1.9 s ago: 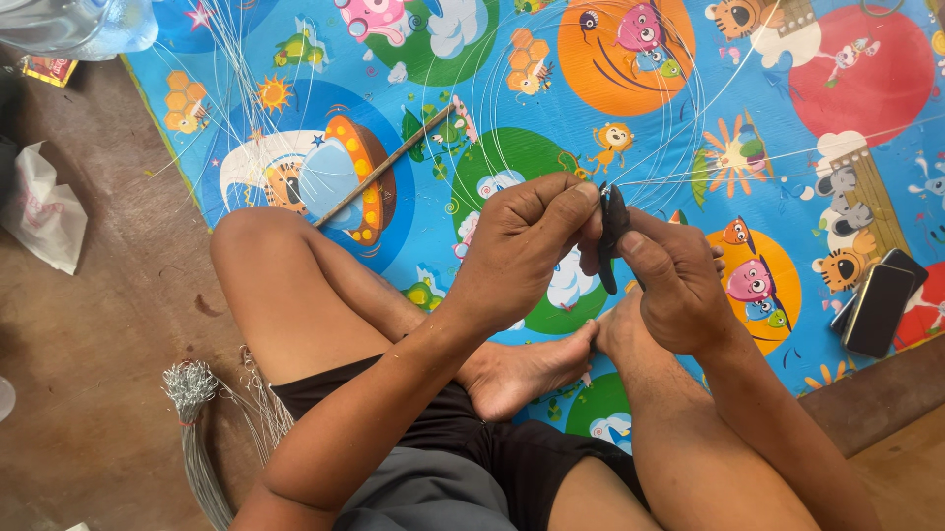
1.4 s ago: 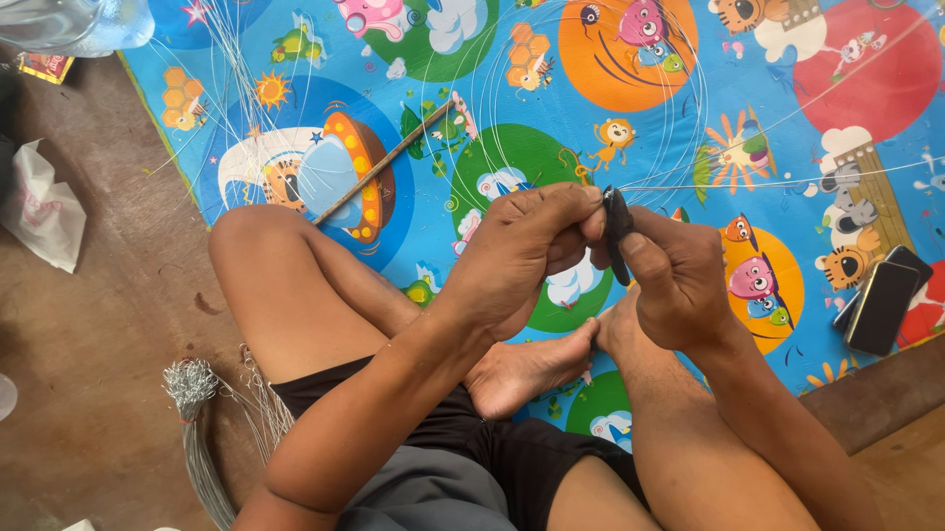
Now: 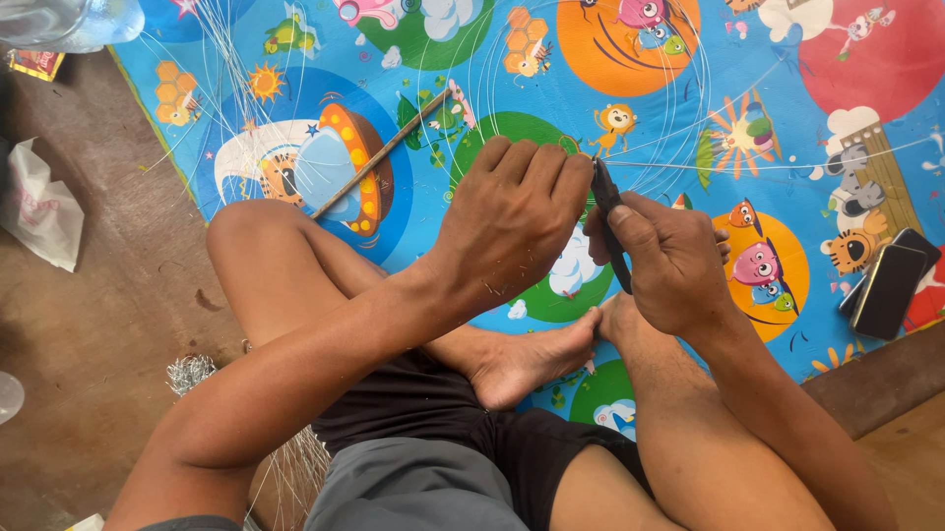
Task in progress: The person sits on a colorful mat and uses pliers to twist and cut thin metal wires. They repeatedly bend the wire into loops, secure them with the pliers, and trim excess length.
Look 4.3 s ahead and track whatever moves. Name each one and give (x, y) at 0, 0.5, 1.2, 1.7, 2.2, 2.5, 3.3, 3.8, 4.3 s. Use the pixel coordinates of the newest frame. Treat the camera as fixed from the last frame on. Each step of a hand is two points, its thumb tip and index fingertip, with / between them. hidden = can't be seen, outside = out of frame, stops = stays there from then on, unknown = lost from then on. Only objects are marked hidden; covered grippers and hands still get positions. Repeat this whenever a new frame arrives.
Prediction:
thin silver wire piece: (605, 161) (601, 166) (606, 166) (605, 167) (609, 167) (609, 171) (615, 174) stops
left hand: (572, 198)/(564, 182) (579, 209)/(565, 195) (580, 209)/(567, 197) (587, 195)/(569, 195) (585, 205)/(579, 189) (586, 201)/(578, 193) (594, 189)/(574, 209) stops
right hand: (620, 208)/(593, 236) (620, 213)/(592, 228) (624, 220)/(585, 225) (625, 217)/(590, 233) (629, 222)/(585, 220) (625, 222)/(585, 225) (632, 224)/(586, 220) stops

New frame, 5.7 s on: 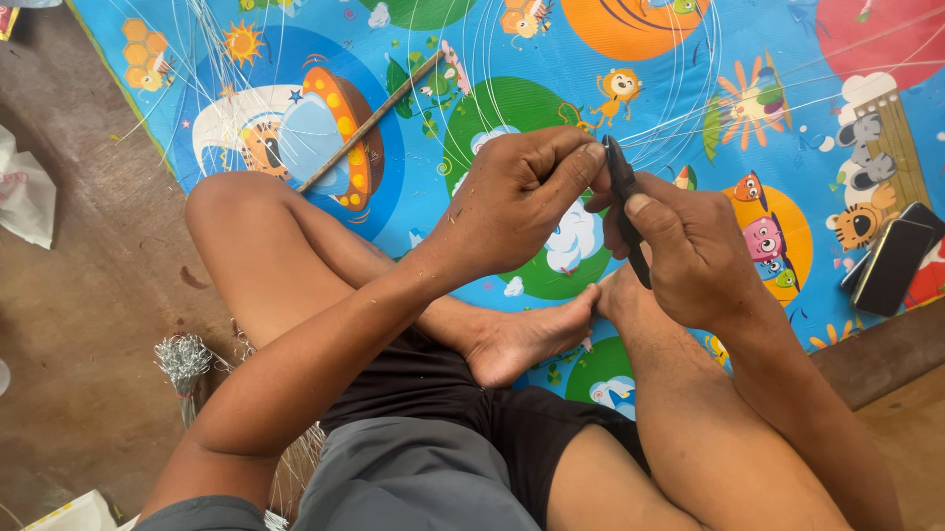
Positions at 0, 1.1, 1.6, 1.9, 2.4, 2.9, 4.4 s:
black pliers: (622, 186) (686, 158) (686, 163) (679, 172) (686, 141) (673, 163) (657, 156)
thin silver wire piece: (620, 143) (629, 124) (623, 171) (609, 175) (589, 169) (591, 178) (594, 178)
left hand: (600, 156)/(593, 186) (566, 149)/(572, 189) (580, 187)/(582, 222) (569, 189)/(575, 225) (533, 193)/(563, 217) (564, 201)/(585, 198) (569, 219)/(582, 185)
right hand: (640, 196)/(597, 204) (625, 191)/(617, 156) (611, 175)/(612, 175) (602, 177)/(606, 176) (620, 146)/(617, 148) (611, 163)/(610, 166) (594, 165)/(601, 172)

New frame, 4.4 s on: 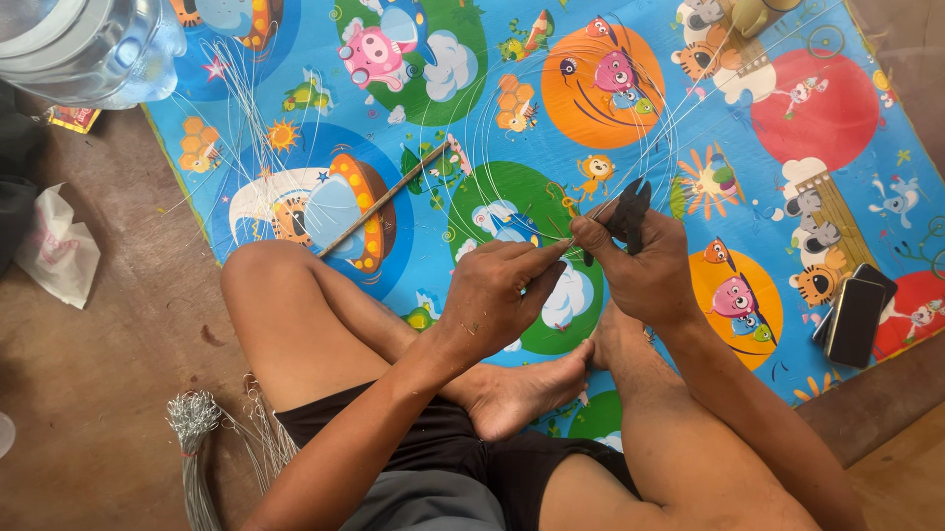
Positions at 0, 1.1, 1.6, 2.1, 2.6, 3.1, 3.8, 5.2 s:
black pliers: (628, 218) (653, 206) (650, 204) (656, 198) (647, 209) (641, 225) (662, 229) (672, 262)
thin silver wire piece: (579, 236) (585, 240) (576, 241) (579, 237) (586, 232) (569, 259) (576, 258) (577, 281)
left hand: (561, 269)/(570, 242) (569, 273)/(577, 254) (556, 268)/(560, 253) (564, 269)/(572, 245) (570, 254)/(581, 245) (527, 301)/(539, 289) (514, 303)/(532, 297) (510, 309)/(533, 303)
right hand: (578, 226)/(584, 232) (601, 213)/(596, 219) (599, 207)/(596, 215) (606, 203)/(604, 211) (600, 214)/(597, 217) (593, 233)/(593, 235) (609, 228)/(604, 233) (612, 255)/(608, 261)

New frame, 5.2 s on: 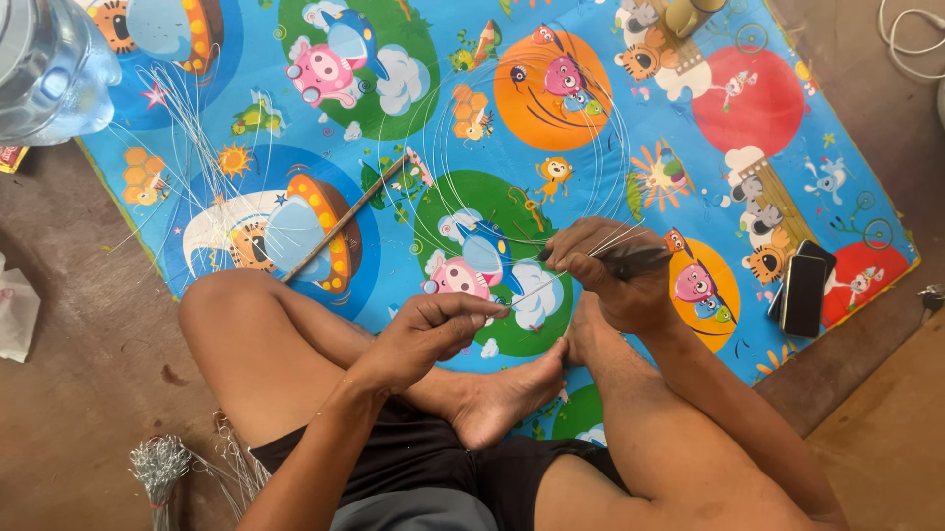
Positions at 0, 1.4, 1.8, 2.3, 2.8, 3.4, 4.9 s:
black pliers: (628, 261) (675, 260) (652, 274) (656, 229) (525, 288) (585, 219) (589, 233)
thin silver wire piece: (540, 288) (558, 300) (573, 274) (584, 224) (421, 241) (452, 251) (494, 232)
left hand: (479, 322)/(501, 314) (470, 348)/(489, 330) (543, 298)/(566, 300) (564, 236)/(567, 223) (510, 201)/(525, 174) (532, 206)/(547, 166) (526, 231)/(552, 196)
right hand: (569, 260)/(567, 266) (612, 255)/(596, 251) (590, 262)/(581, 263) (616, 227)/(582, 224) (533, 273)/(515, 265) (562, 234)/(579, 192) (567, 253)/(583, 220)

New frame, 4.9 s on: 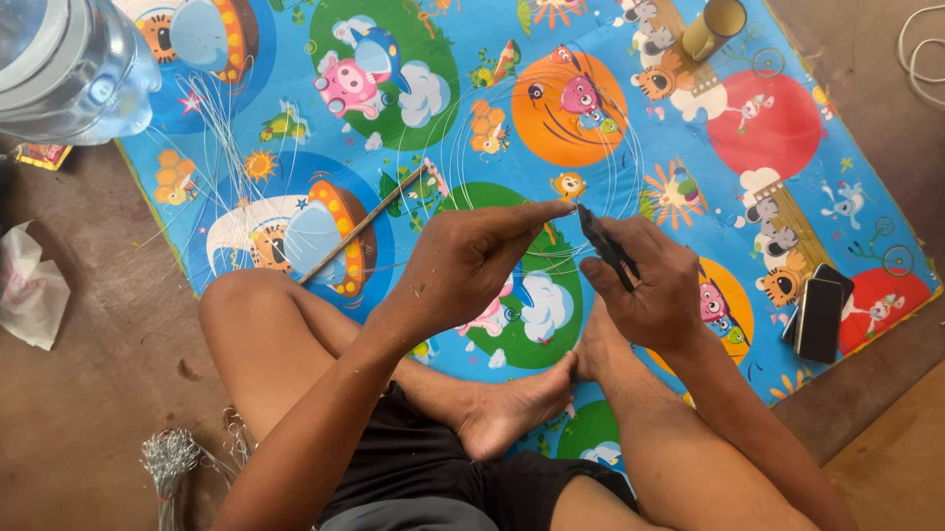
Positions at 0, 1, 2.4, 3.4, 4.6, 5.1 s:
black pliers: (601, 240) (612, 251) (541, 280) (545, 247) (539, 216) (492, 272)
thin silver wire piece: (509, 236) (569, 242) (233, 233) (285, 239) outside (224, 521)
left hand: (541, 235)/(566, 202) (546, 250)/(579, 242) (196, 112)/(210, 87) (25, 209)/(14, 184) outside outside
right hand: (579, 259)/(595, 229) (598, 254)/(620, 234) (552, 302)/(545, 268) (542, 252)/(537, 228) (572, 214)/(557, 193) (524, 266)/(516, 248)

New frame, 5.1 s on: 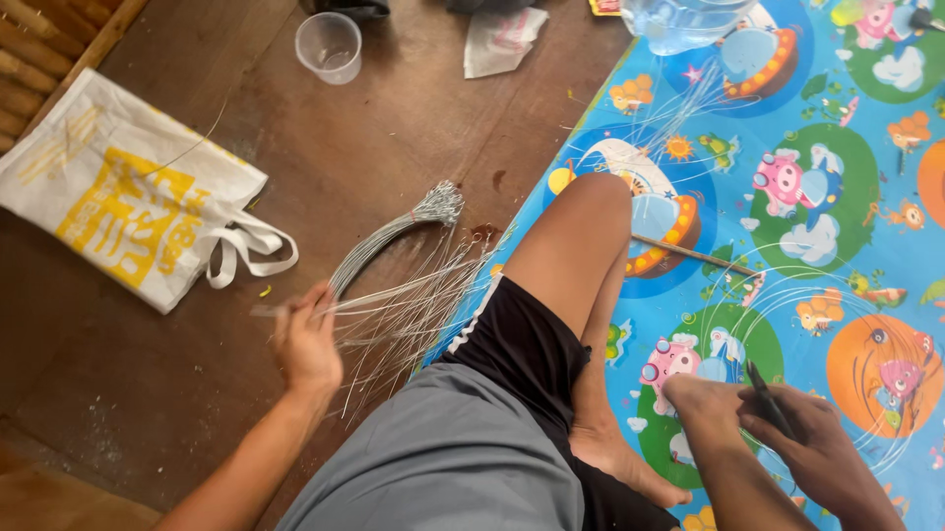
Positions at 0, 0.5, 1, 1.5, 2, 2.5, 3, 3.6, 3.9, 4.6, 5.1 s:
black pliers: (768, 401) (755, 434) outside outside (840, 439) (834, 435) (928, 512) stops
thin silver wire piece: hidden hidden hidden hidden (632, 138) (695, 172) (799, 310) (916, 411) (916, 427) outside outside
left hand: (306, 303)/(304, 303) (375, 394)/(379, 404) (648, 210)/(654, 190) (668, 191)/(679, 152) (654, 174)/(644, 171) (688, 183)/(698, 180) (760, 304)/(782, 306) (813, 356)/(844, 363) (827, 380)/(851, 379) outside outside
right hand: (744, 418)/(745, 400) (720, 451)/(723, 417) (760, 356)/(726, 360) outside (781, 439)/(815, 447) (764, 424)/(805, 435) (908, 428)/(892, 402) outside outside outside outside

